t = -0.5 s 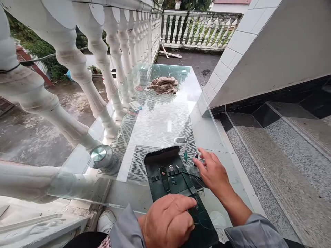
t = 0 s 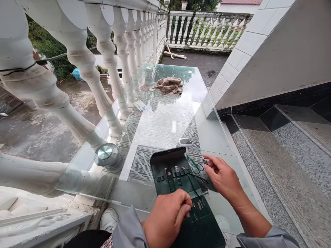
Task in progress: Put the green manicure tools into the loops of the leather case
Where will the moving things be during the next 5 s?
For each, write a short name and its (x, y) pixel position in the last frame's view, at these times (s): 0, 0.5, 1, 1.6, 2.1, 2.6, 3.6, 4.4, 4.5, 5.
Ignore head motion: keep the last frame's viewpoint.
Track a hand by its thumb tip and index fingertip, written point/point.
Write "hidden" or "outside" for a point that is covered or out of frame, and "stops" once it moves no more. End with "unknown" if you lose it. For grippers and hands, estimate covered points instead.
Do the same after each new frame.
green nail clipper: (206, 162) (194, 173) (187, 159) (180, 165) (183, 171) stops
green manicure scissors: hidden hidden hidden hidden hidden hidden (185, 221) (188, 234) (186, 229) (192, 187)
dark green slim scissors: (196, 166) (196, 166) (196, 166) (196, 166) (196, 166) (196, 166) (199, 164) (199, 164) (200, 165) (204, 167)
left hand: (185, 206)/(190, 213) (182, 206)/(189, 210) (183, 206)/(188, 209) (182, 205)/(186, 207) (182, 204)/(185, 207) (184, 202)/(189, 206) (183, 204)/(188, 201) (188, 217)/(195, 216) (186, 208)/(190, 205) (174, 186)/(178, 189)
right hand: (206, 165)/(201, 157) (194, 174)/(191, 166) (187, 162)/(187, 156) (181, 162)/(178, 161) (187, 159)/(182, 161) (211, 160)/(209, 156) (200, 164)/(201, 165) (200, 163)/(200, 166) (198, 167)/(198, 171) (205, 190)/(206, 193)

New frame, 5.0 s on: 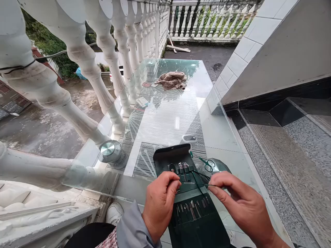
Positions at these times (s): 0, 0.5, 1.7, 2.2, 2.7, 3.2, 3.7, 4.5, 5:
green manicure scissors: (195, 184) (190, 196) (183, 186) (185, 184) (184, 181) (183, 180) (186, 181) (182, 177) (181, 178)
left hand: (176, 183)/(181, 185) (174, 181)/(177, 176) (174, 182)/(176, 175) (179, 187)/(180, 181) (177, 186)/(177, 185) (178, 186)/(177, 185) (182, 185)/(178, 186) (177, 180)/(174, 182) (171, 175)/(170, 177)
right hand: (209, 187)/(210, 190) (210, 218)/(192, 207) (194, 194)/(186, 193) (188, 191)/(191, 192) (188, 188)/(188, 189) (188, 187)/(187, 188) (188, 187)/(190, 192) (189, 187)/(185, 189) (186, 186)/(185, 185)

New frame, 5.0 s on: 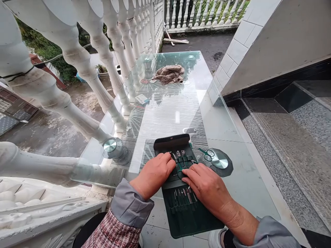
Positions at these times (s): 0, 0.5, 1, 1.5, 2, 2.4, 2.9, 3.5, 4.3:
left hand: (170, 166)/(169, 168) (169, 168)/(168, 171) (170, 171)/(169, 176) (175, 171)/(175, 166) (175, 170)/(175, 166) (174, 170)/(174, 166) (174, 171)/(175, 168) (182, 176)/(179, 177) (181, 179)/(181, 178)
right hand: (185, 175)/(184, 175) (185, 176)/(187, 180) (185, 167)/(183, 168) (179, 173)/(182, 179) (179, 175)/(183, 183) (184, 176)/(179, 179) (184, 176)/(177, 179) (193, 156)/(187, 148) (187, 155)/(177, 150)

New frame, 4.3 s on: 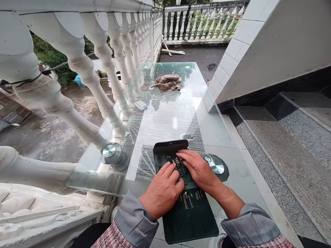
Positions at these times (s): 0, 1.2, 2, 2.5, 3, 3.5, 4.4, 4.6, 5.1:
left hand: (181, 185)/(181, 183) (188, 196)/(180, 191) (185, 193)/(181, 191) (185, 192)/(183, 189) (190, 199)/(187, 191) (195, 219)/(185, 214) (197, 215)/(189, 211) (198, 215)/(189, 211) (196, 208)/(187, 208)
right hand: (186, 160)/(177, 156) (197, 168)/(195, 167) (196, 166)/(195, 169) (197, 167)/(196, 169) (209, 161)/(206, 160) (205, 160)/(206, 159) (207, 160)/(208, 160) stops

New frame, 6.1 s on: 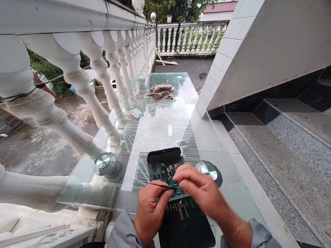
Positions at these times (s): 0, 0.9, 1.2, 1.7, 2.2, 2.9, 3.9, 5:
dark green slim scissors: (168, 187) (143, 177) (145, 177) (145, 177) (143, 176) (141, 177) (134, 182) (135, 182)
small flat metal manicure tool: hidden (200, 156) (206, 157) (214, 158) (229, 157) (206, 157) (157, 188) (154, 190)
left hand: (170, 190)/(171, 194) (148, 182)/(151, 189) (150, 182)/(153, 190) (150, 182)/(153, 189) (147, 180)/(150, 188) (145, 181)/(149, 189) (138, 186)/(140, 196) (139, 188)/(140, 199)
right hand: (181, 178)/(178, 178) (201, 163)/(198, 162) (207, 163)/(205, 163) (211, 161)/(223, 151) (226, 160)/(230, 159) (211, 164)/(212, 160) (162, 197)/(159, 199) (159, 198)/(155, 199)

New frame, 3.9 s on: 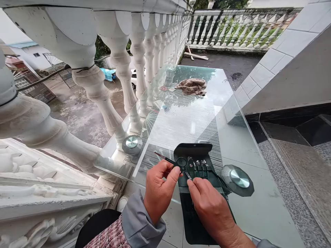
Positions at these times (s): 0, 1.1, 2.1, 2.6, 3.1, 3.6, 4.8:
dark green slim scissors: (174, 163) (175, 164) (177, 164) (178, 164) (188, 182) (191, 185) (185, 182)
small flat metal manicure tool: (188, 176) (184, 177) (183, 172) (184, 166) stops
left hand: (178, 168)/(178, 177) (179, 170)/(179, 180) (181, 169)/(180, 179) (181, 169)/(181, 179) (187, 177)/(183, 187) (189, 182)/(187, 196) (177, 161)/(181, 168)
right hand: (195, 184)/(189, 185) (190, 185)/(183, 185) (190, 181)/(192, 178) (189, 175)/(191, 175) (197, 186)/(191, 176) (200, 198)/(188, 191) (192, 196)/(187, 202)

